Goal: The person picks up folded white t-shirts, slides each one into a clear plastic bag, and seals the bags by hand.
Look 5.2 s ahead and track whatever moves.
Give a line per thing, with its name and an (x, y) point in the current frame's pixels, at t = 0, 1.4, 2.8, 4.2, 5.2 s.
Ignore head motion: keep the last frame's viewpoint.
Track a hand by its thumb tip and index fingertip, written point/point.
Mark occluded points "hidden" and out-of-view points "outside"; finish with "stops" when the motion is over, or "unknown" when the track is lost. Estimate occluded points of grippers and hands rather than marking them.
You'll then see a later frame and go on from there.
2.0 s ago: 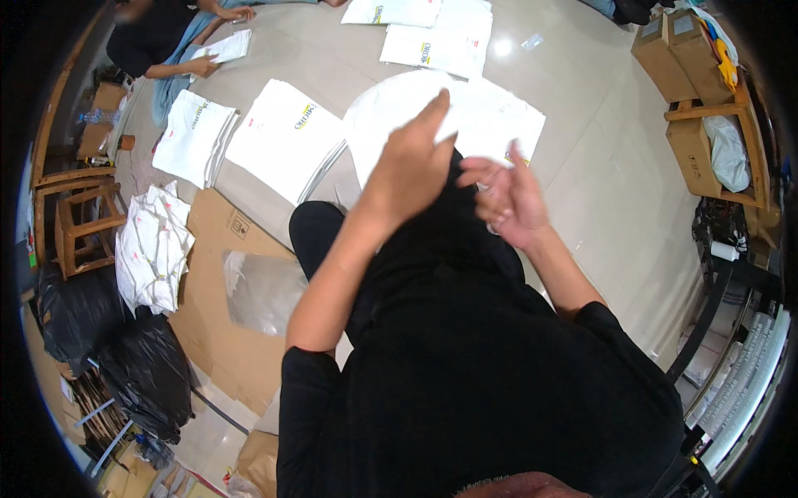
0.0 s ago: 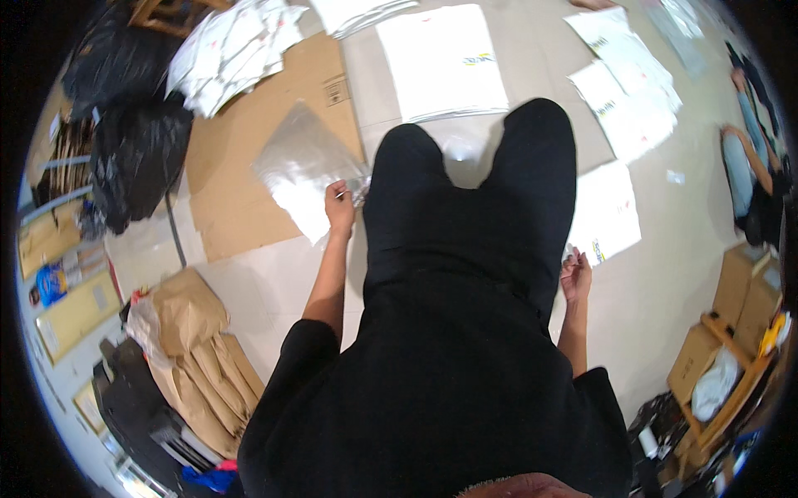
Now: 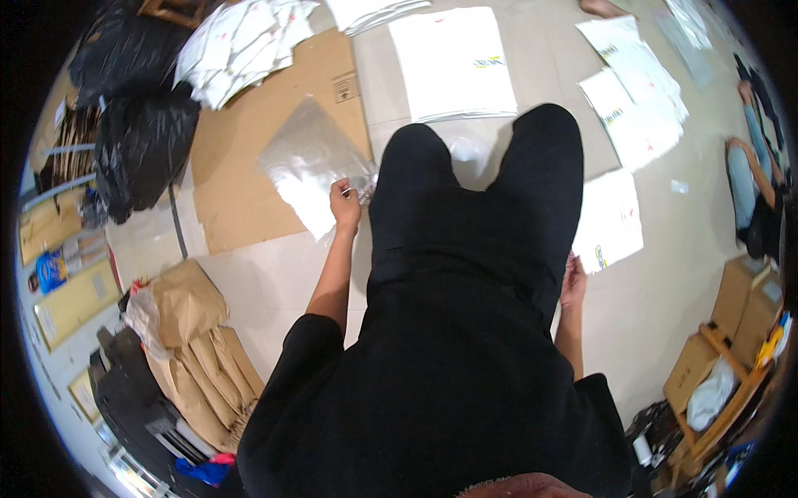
folded white t-shirt with logo: (453, 65) (474, 63) (468, 68) (618, 200) (590, 214)
clear plastic bag: (315, 166) (315, 166) (315, 166) (321, 160) (477, 121)
left hand: (355, 186)/(348, 179) (440, 107)/(418, 108) (425, 44)/(418, 50) (351, 192)/(347, 190) (522, 140)/(529, 115)
right hand: (578, 257)/(569, 253) (523, 103)/(537, 103) (501, 45)/(501, 53) (658, 182)/(651, 152) (613, 188)/(591, 150)

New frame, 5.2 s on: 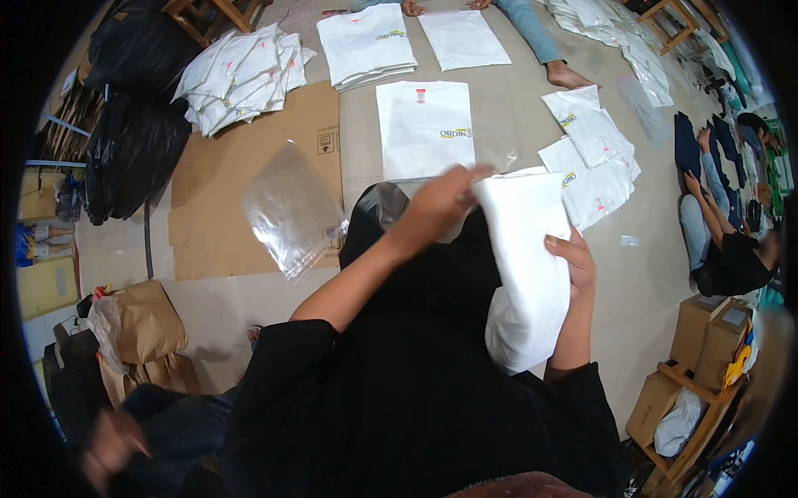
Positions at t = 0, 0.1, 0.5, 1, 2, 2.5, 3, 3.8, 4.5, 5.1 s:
folded white t-shirt with logo: (529, 264) (543, 271) (528, 285) (513, 277) (541, 303) (527, 305) (524, 290) (517, 268) (514, 256) (506, 211)
clear plastic bag: (436, 187) (476, 185) (492, 224) (464, 227) (579, 219) (557, 203) (544, 201) (543, 218) (531, 234) (516, 218)
left hand: (473, 204)/(481, 182) (496, 249)/(505, 241) (456, 234)/(463, 223) (455, 211)/(456, 202) (544, 234)/(558, 194) (565, 233)/(570, 199) (564, 267)/(573, 226) (516, 242)/(520, 234) (503, 248)/(505, 248) (489, 269)/(489, 279)
right hand: (548, 241)/(532, 211) (562, 245)/(547, 216) (543, 257)/(528, 244) (529, 245)/(515, 229) (564, 306)/(570, 268) (549, 279)/(556, 252) (559, 260)/(556, 243) (546, 250)/(542, 238) (531, 258)/(533, 246) (522, 242)/(528, 234)

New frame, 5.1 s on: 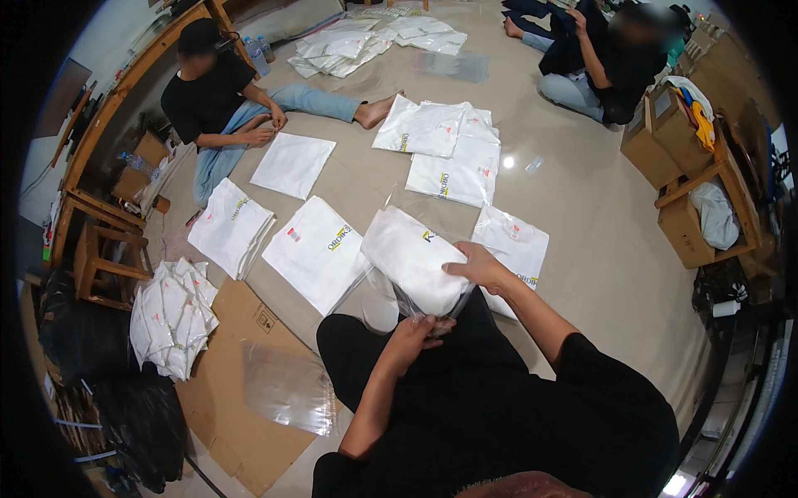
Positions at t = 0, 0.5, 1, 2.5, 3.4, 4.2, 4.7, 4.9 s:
folded white t-shirt with logo: (415, 259) (433, 273) (437, 265) (439, 279) (444, 279) (436, 279) (433, 286) (433, 286)
clear plastic bag: (418, 261) (437, 285) (437, 265) (440, 286) (445, 287) (438, 286) stops
left hand: (435, 313)/(448, 316) (396, 294)/(396, 285) (406, 244)/(391, 228) (355, 283)/(388, 254) (354, 286)/(385, 260) (364, 283)/(378, 263) (356, 281)/(361, 267) (357, 279)/(361, 268)
right hand: (445, 268)/(448, 255) (476, 292)/(482, 271) (476, 296)/(483, 272) (467, 348)/(442, 339) (397, 309)/(389, 275) (385, 294)/(364, 275) (392, 295)/(385, 260) (401, 292)/(404, 254)

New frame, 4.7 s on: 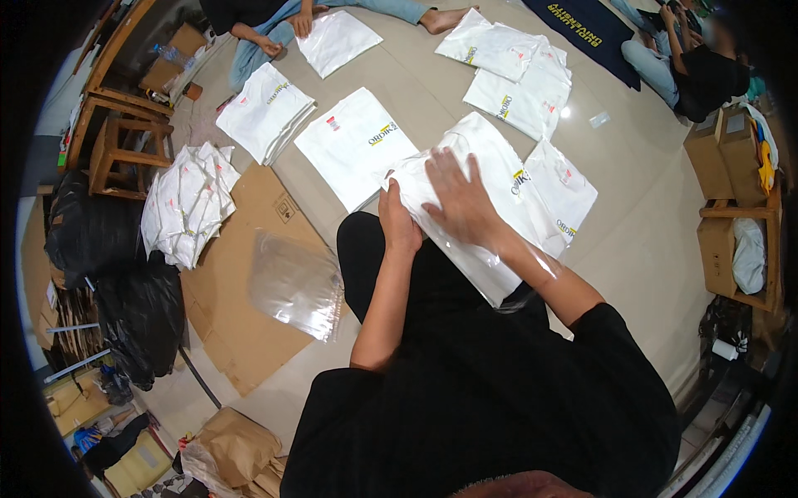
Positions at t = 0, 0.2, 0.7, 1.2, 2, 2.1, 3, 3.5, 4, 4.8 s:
folded white t-shirt with logo: (474, 203) (474, 204) (475, 219) (482, 222) (492, 231) (494, 233) (505, 228) (516, 129) (487, 216) (480, 214)
clear plastic bag: (476, 210) (476, 211) (479, 224) (486, 227) (495, 234) (496, 236) (509, 229) (516, 129) (487, 216) (480, 218)
left hand: (391, 180)/(399, 167) (392, 178)/(398, 169) (402, 225)/(403, 220) (428, 216)/(422, 220) (404, 216)/(403, 232) (407, 217)/(405, 229) (559, 177)/(548, 172) (427, 70)/(428, 45) (386, 106)/(385, 99) (426, 227)/(418, 236)
right hand: (428, 203)/(428, 163) (438, 201)/(450, 161) (533, 247)/(542, 231) (543, 230)/(535, 230) (573, 229)/(576, 238) (576, 230)/(574, 238) (578, 235)/(575, 215) (622, 184)/(624, 159) (582, 106)/(575, 94) (541, 225)/(544, 226)

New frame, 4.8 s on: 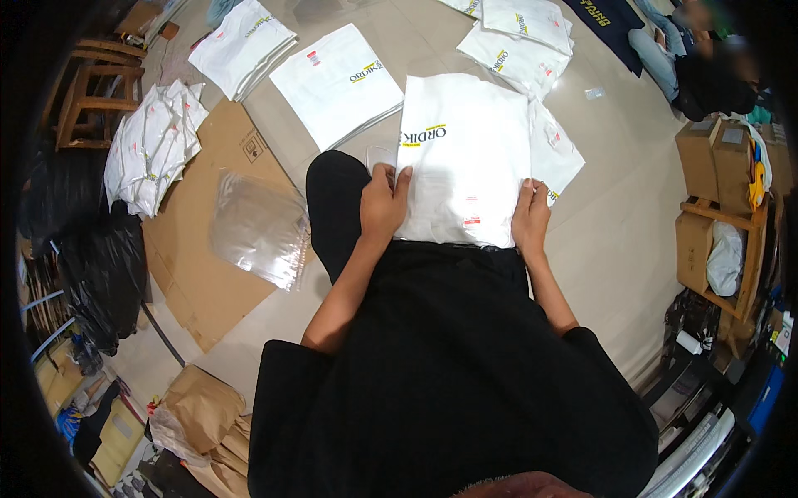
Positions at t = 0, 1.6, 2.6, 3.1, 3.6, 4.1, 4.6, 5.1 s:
folded white t-shirt with logo: (464, 162) (467, 150) (469, 142) (459, 153) (464, 152) stops
clear plastic bag: (464, 166) (467, 156) (468, 147) (459, 158) (464, 158) stops
left hand: (406, 169)/(395, 179) (400, 234)/(416, 222) (399, 227)/(399, 220) (402, 227)/(396, 220) (410, 224)/(403, 216) (410, 228)/(405, 219) (403, 238)/(398, 232) (401, 240)/(397, 231)
right hand: (528, 181)/(530, 183) (543, 233)/(533, 217) (403, 239)/(414, 231) (416, 247)/(422, 241) (415, 235)/(422, 229) (417, 244)/(424, 238) (457, 237)/(463, 232) (408, 247)/(415, 238)

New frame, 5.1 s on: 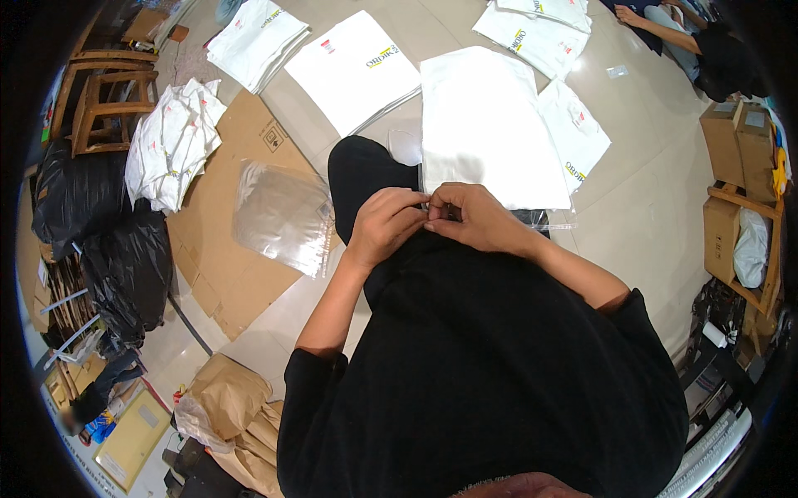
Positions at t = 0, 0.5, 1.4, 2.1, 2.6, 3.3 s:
folded white t-shirt with logo: (489, 131) (489, 137) (492, 143) (494, 141) (495, 65) (601, 147)
clear plastic bag: (489, 138) (488, 144) (492, 143) (494, 141) (495, 65) (601, 147)
left hand: (426, 222)/(421, 213) (417, 229)/(410, 226) (412, 213)/(404, 215) (464, 202)/(455, 154) (495, 16)/(508, 33) (329, 172)/(340, 161)
right hand: (433, 229)/(439, 220) (596, 256)/(598, 244) (570, 210)/(567, 213) (571, 198)/(564, 190) (502, 140)/(437, 156) (621, 155)/(615, 151)

